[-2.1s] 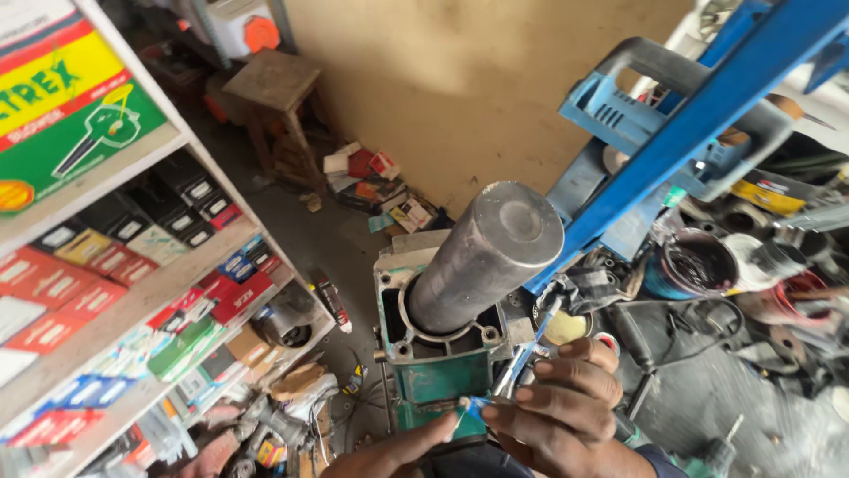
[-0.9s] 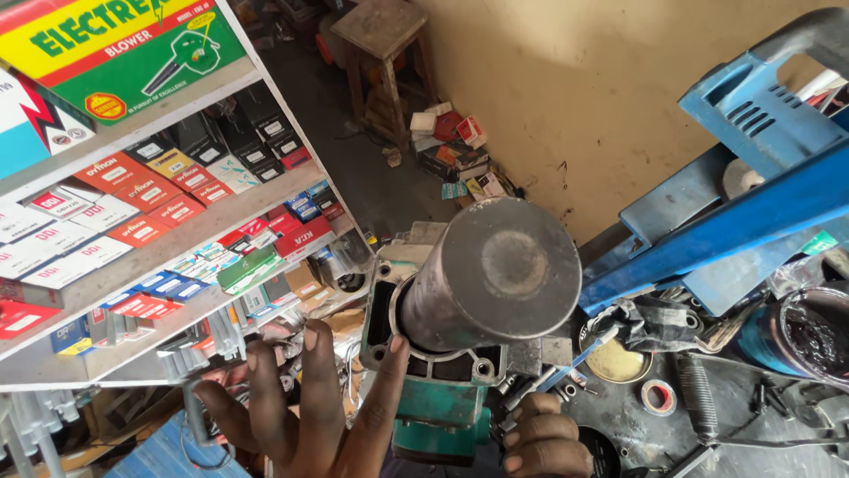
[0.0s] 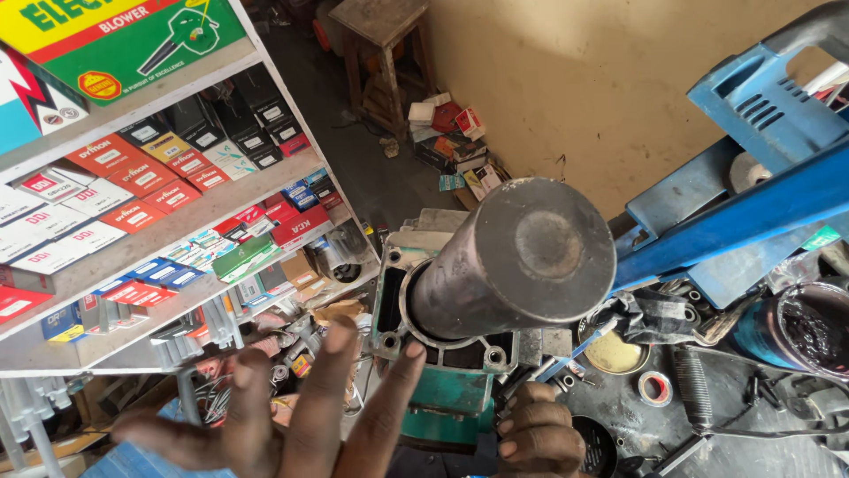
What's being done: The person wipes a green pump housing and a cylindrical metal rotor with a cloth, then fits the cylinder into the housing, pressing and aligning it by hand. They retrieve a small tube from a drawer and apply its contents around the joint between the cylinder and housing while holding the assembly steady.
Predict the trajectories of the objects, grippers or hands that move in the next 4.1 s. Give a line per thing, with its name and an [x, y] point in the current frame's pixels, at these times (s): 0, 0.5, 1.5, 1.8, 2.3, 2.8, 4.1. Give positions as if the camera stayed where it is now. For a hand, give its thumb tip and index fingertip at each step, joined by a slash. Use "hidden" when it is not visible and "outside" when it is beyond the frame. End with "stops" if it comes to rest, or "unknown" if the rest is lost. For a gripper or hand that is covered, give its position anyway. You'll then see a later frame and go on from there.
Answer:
small blue and white tube: hidden hidden hidden [491, 455] [609, 301] [546, 268] [507, 271]
dark metal cylinder: [508, 266] [508, 266] [508, 266] [508, 266] [464, 262] [355, 300] [375, 302]
green pump housing: [444, 355] [444, 355] [444, 355] [444, 355] [553, 376] [459, 294] [465, 288]
left hand: [401, 368]/[415, 323] [420, 404]/[425, 351] [437, 449]/[403, 349] [383, 359]/[406, 357] [488, 316]/[304, 11] [314, 249]/[218, 140] [389, 265]/[391, 202]
right hand: [506, 468]/[517, 459] [492, 475]/[508, 460] [506, 461]/[513, 449] [518, 457]/[529, 446] [584, 310]/[599, 297] [530, 283]/[536, 259] [538, 279]/[511, 259]

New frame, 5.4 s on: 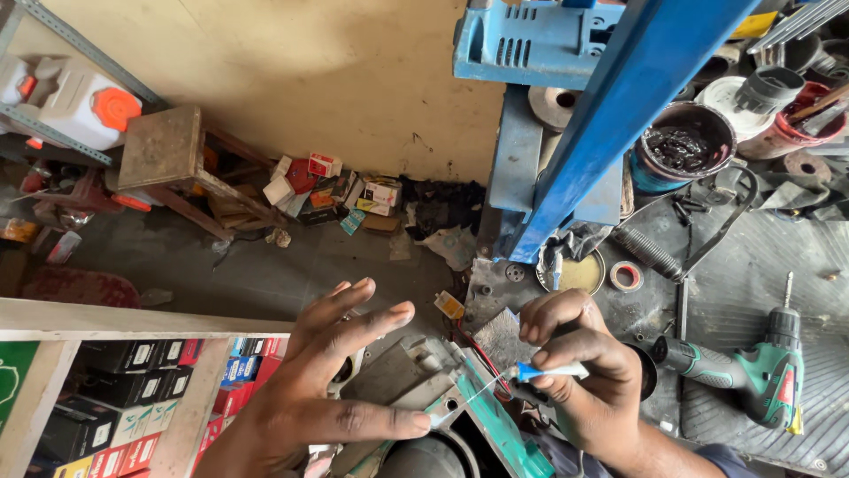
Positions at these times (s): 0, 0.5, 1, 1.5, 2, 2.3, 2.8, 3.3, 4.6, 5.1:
small blue and white tube: [544, 372] [532, 354] [496, 343] [501, 351] [506, 343] [509, 334] [507, 341] [524, 359] [556, 389] [594, 417]
dark metal cylinder: [424, 463] [425, 450] hidden hidden hidden hidden [420, 464] outside outside outside
green pump housing: [444, 422] [448, 411] [464, 394] [467, 393] [463, 391] [462, 394] [461, 413] [475, 468] [438, 429] [438, 429]
left hand: [343, 468]/[409, 426] [383, 453]/[401, 442] [409, 437]/[433, 434] [415, 435]/[433, 427] [410, 441]/[434, 443] [399, 450]/[433, 442] [286, 449]/[410, 430] outside outside/[434, 442] outside/[519, 432]
right hand: [530, 383]/[536, 368] [519, 364]/[525, 353] [503, 353]/[502, 338] [509, 360]/[508, 345] [511, 355]/[516, 337] [508, 349]/[514, 317] [499, 352]/[506, 339] [518, 369]/[519, 356] [555, 398]/[553, 386] [594, 431]/[589, 415]

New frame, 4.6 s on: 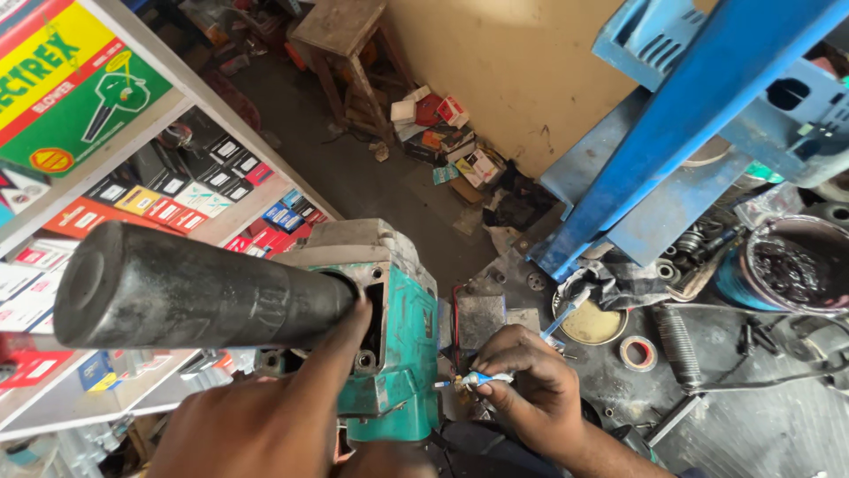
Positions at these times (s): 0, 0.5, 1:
small blue and white tube: [486, 378] [493, 412] [471, 415]
left hand: [338, 434]/[349, 320] [408, 476]/[433, 392] [425, 443]/[444, 359]
right hand: [479, 386]/[484, 374] [484, 422]/[489, 407] [466, 415]/[471, 402]

